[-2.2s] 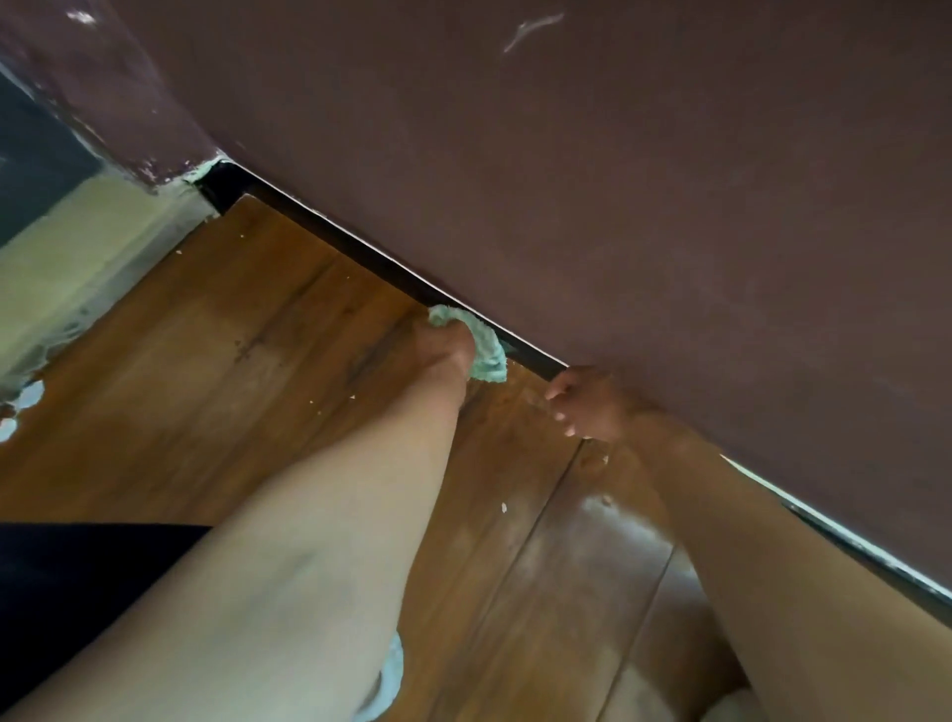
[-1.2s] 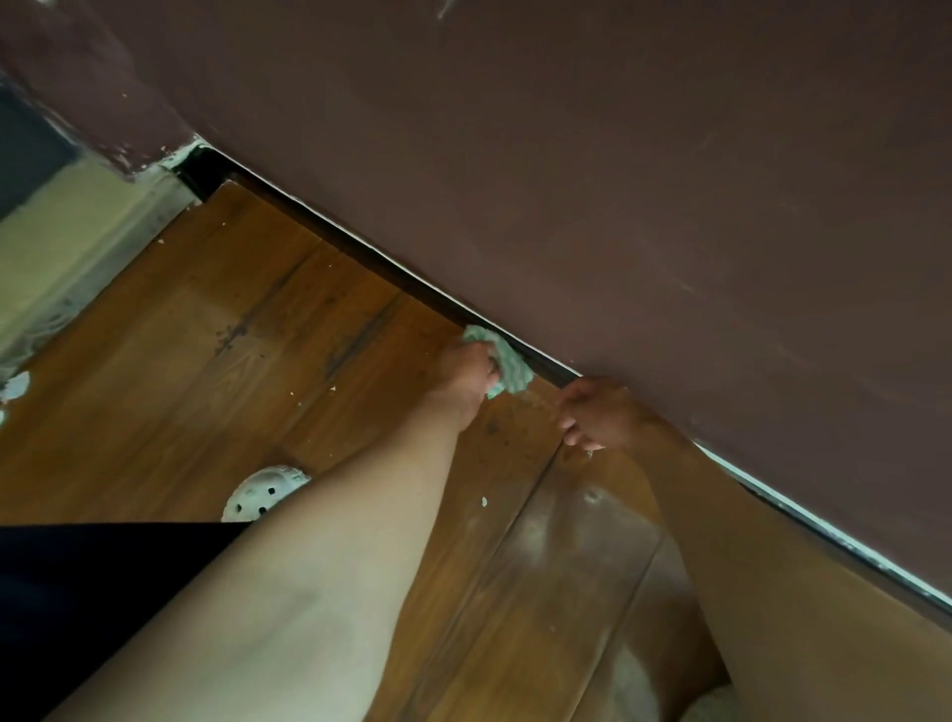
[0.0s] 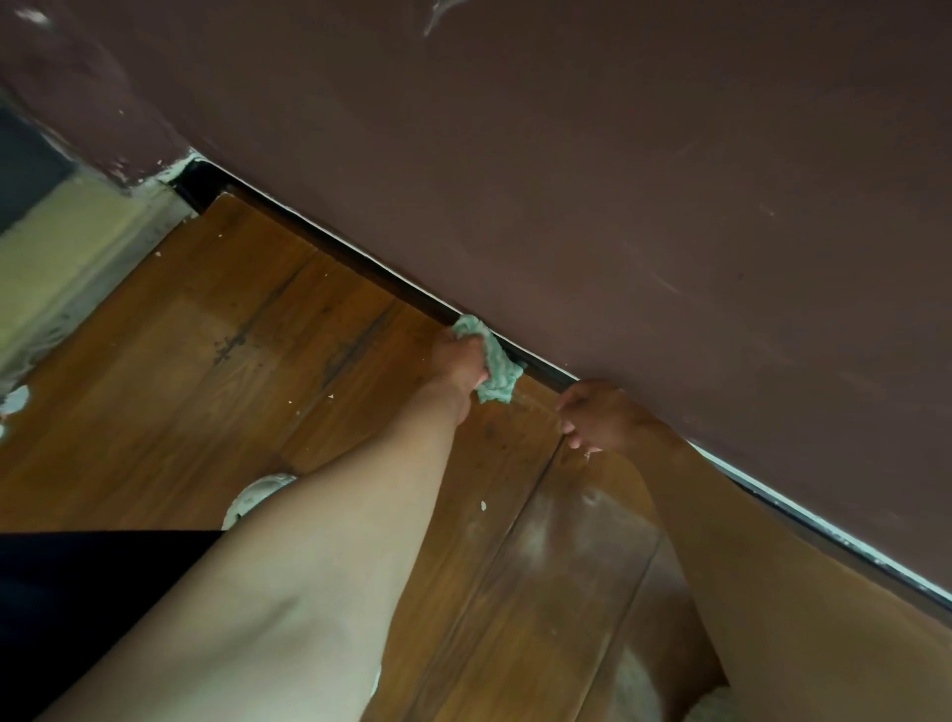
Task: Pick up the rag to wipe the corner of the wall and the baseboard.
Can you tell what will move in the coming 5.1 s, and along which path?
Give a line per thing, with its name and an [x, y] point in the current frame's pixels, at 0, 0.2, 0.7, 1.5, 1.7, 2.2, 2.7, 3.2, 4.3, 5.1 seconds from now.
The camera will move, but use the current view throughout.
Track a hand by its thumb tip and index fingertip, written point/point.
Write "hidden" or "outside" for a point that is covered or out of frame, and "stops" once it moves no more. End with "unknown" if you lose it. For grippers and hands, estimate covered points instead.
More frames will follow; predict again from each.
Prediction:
light green rag: [494, 359] [511, 368] [505, 356] [480, 368] [472, 375] [520, 388] [532, 399] [586, 438] [578, 435] [574, 440]
left hand: [476, 342]/[465, 330] [499, 357]/[495, 346] [502, 349]/[490, 340] [480, 394]/[476, 364] [475, 415]/[485, 375] [511, 427]/[531, 398] [516, 435]/[530, 410] [573, 475]/[580, 454] [579, 471]/[587, 455] [569, 478]/[580, 453]
right hand: [571, 414]/[560, 421] [566, 419]/[556, 426] [581, 424]/[571, 431] [591, 425]/[579, 432] [597, 433]/[585, 442] [630, 457]/[615, 467] [641, 483]/[637, 478] [661, 503]/[650, 508] [684, 526]/[671, 525] [668, 519]/[659, 525]

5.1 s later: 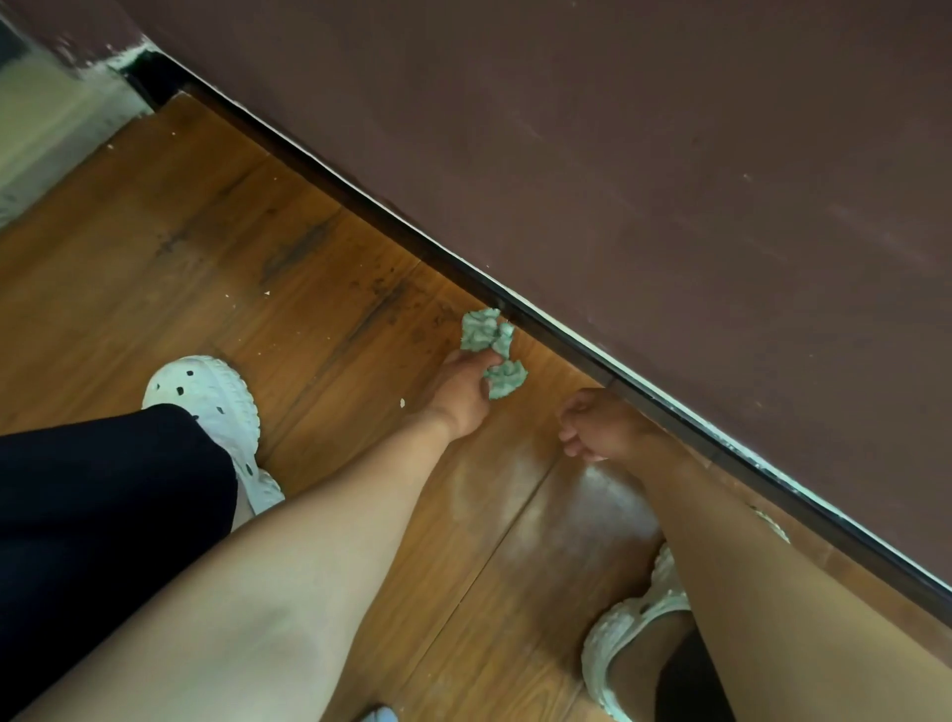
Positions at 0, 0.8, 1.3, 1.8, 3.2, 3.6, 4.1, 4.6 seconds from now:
light green rag: [494, 345] [498, 352] [476, 341] [452, 294] [508, 305] [477, 278] [484, 287] [524, 329]
left hand: [485, 379]/[501, 359] [493, 399]/[522, 376] [481, 388]/[499, 365] [444, 280]/[440, 276] [503, 297]/[496, 292] [471, 266]/[463, 264] [475, 270]/[468, 269] [514, 310]/[510, 307]
right hand: [567, 415]/[558, 421] [571, 415]/[561, 419] [572, 416]/[563, 422] [546, 397]/[538, 404] [582, 402]/[571, 408] [554, 391]/[545, 397] [584, 405]/[574, 407] [580, 398]/[571, 397]

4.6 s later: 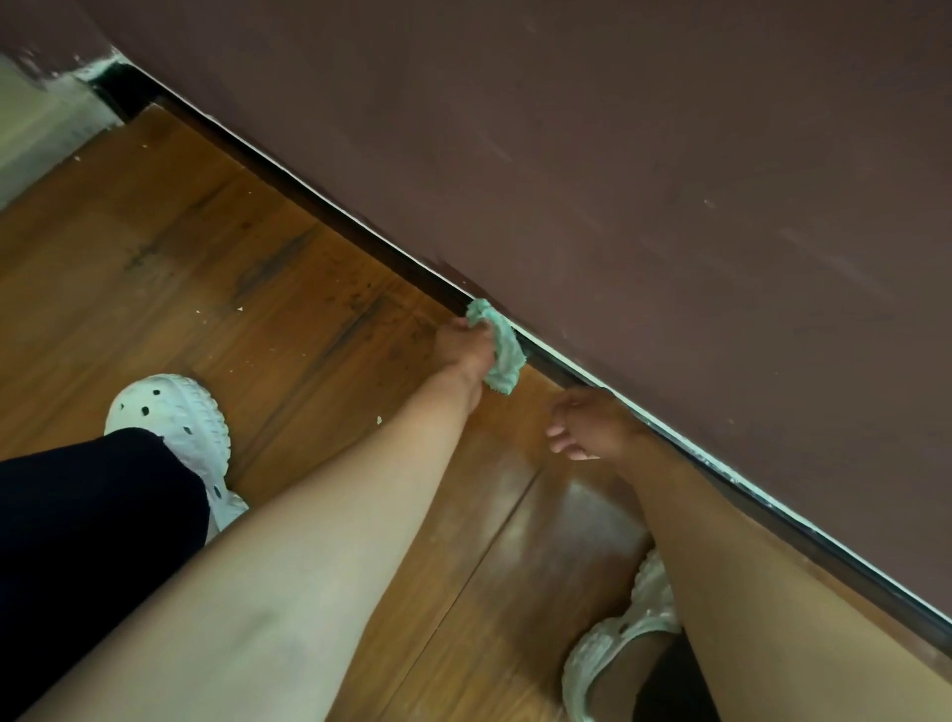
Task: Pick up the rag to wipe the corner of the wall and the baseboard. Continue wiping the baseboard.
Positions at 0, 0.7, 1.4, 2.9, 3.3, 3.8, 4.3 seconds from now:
light green rag: [501, 345] [512, 364] [531, 379] [610, 386] [579, 390] [561, 365] [555, 356]
left hand: [491, 326]/[488, 323] [496, 342]/[496, 346] [521, 354]/[503, 335] [608, 396]/[606, 392] [572, 367]/[551, 363] [555, 361]/[538, 358] [556, 361]/[542, 353]
right hand: [558, 415]/[548, 413] [573, 411]/[561, 409] [557, 421]/[543, 400] [614, 449]/[609, 454] [642, 455]/[636, 454] [624, 455]/[612, 448] [616, 460]/[606, 459]

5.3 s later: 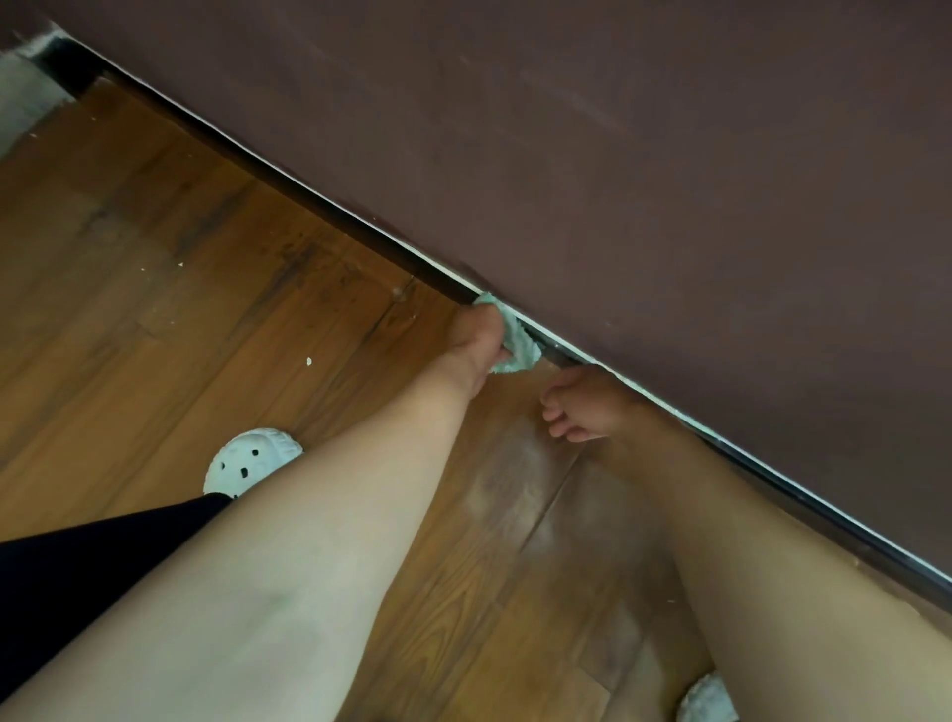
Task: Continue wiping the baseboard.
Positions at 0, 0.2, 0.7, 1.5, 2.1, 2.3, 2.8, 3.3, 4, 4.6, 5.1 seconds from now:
light green rag: [512, 336] [498, 325] [527, 348] [571, 364] [582, 375] [579, 372] [584, 379] [595, 388] [569, 384] [575, 393] [612, 412]
left hand: [494, 321]/[512, 318] [477, 310]/[469, 310] [507, 331]/[512, 330] [564, 362]/[573, 359] [579, 371]/[579, 368] [575, 361]/[573, 357] [577, 361]/[576, 356] [591, 368]/[590, 366] [554, 370]/[545, 359] [556, 384]/[549, 367] [613, 408]/[589, 389]
right hand: [542, 397]/[538, 397] [553, 396]/[547, 394] [595, 389]/[586, 394] [611, 417]/[605, 421] [623, 432]/[615, 434] [627, 438]/[619, 438] [631, 443]/[619, 440] [636, 450]/[627, 443] [656, 454]/[645, 450] [669, 462]/[661, 459] [660, 453]/[653, 451]

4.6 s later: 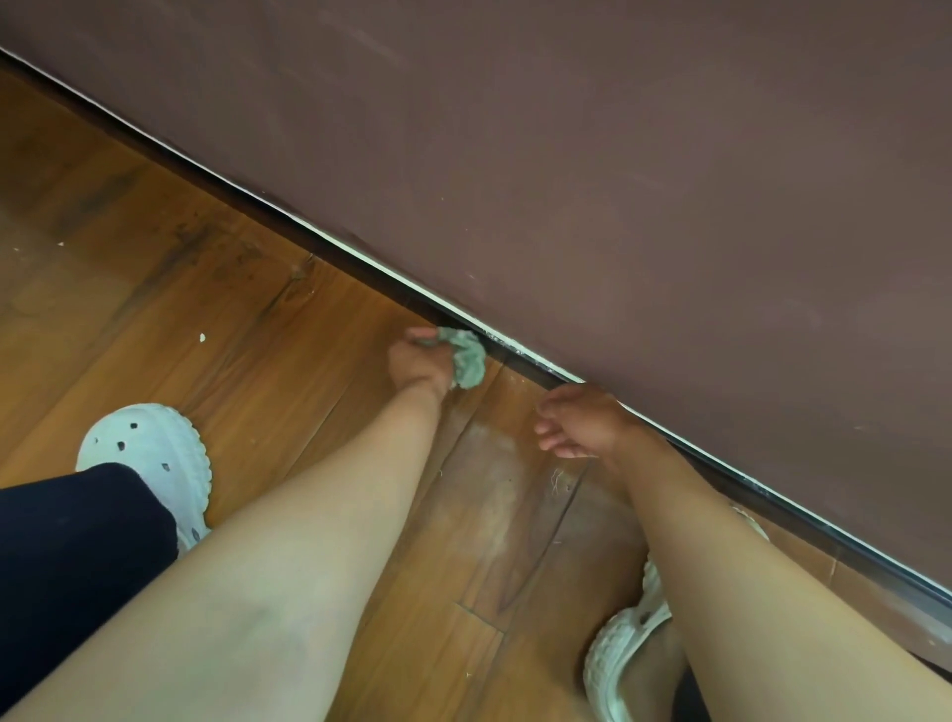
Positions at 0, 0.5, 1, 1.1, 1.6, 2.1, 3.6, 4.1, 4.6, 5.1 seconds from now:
light green rag: [466, 356] [496, 369] [492, 355] [502, 360] [510, 366] [520, 372] [547, 442] [580, 513] [589, 526] [543, 539]
left hand: [446, 347]/[440, 332] [495, 364]/[477, 351] [505, 340]/[477, 342] [508, 347]/[483, 342] [508, 358]/[497, 363] [515, 362]/[508, 373] [584, 394]/[512, 422] [546, 365]/[504, 359] [537, 471]/[560, 438] [481, 344]/[468, 377]
right hand: [542, 407]/[536, 406] [531, 398]/[525, 397] [535, 399]/[531, 400] [535, 396]/[530, 396] [534, 394]/[528, 392] [533, 402]/[526, 400] [576, 464]/[571, 397] [620, 447]/[583, 459] [578, 533]/[552, 485] [552, 463]/[534, 477]

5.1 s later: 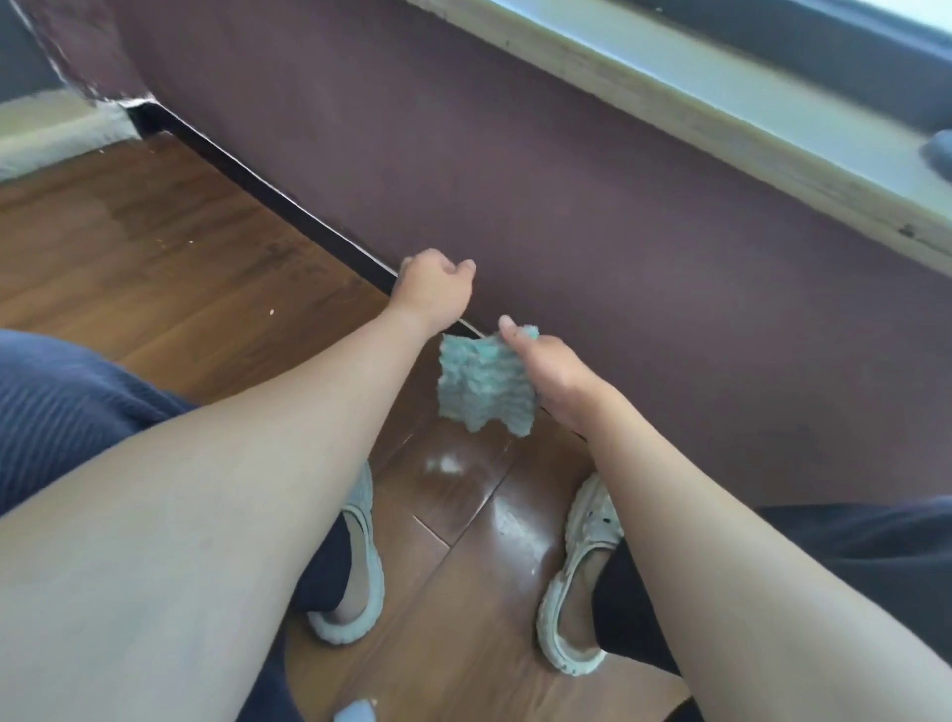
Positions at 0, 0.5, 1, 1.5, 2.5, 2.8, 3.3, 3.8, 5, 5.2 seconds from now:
light green rag: [486, 381] [503, 398] [511, 400] [497, 365] [506, 362] [477, 344] [524, 379] [528, 383] [494, 352] [520, 373]
left hand: [468, 264]/[459, 285] [504, 380]/[513, 351] [511, 369]/[521, 371] [488, 343]/[490, 332] [498, 357]/[509, 361] [474, 341]/[467, 349] [523, 364]/[524, 373] [522, 369]/[534, 379] [499, 350]/[492, 356] [527, 368]/[514, 374]
right hand: [494, 318]/[487, 355] [504, 389]/[505, 377] [528, 398]/[528, 399] [528, 390]/[529, 394] [540, 406]/[535, 409] [539, 411]/[534, 415] [536, 406]/[531, 407] [553, 410]/[548, 414] [563, 416]/[557, 418] [563, 422]/[559, 424]

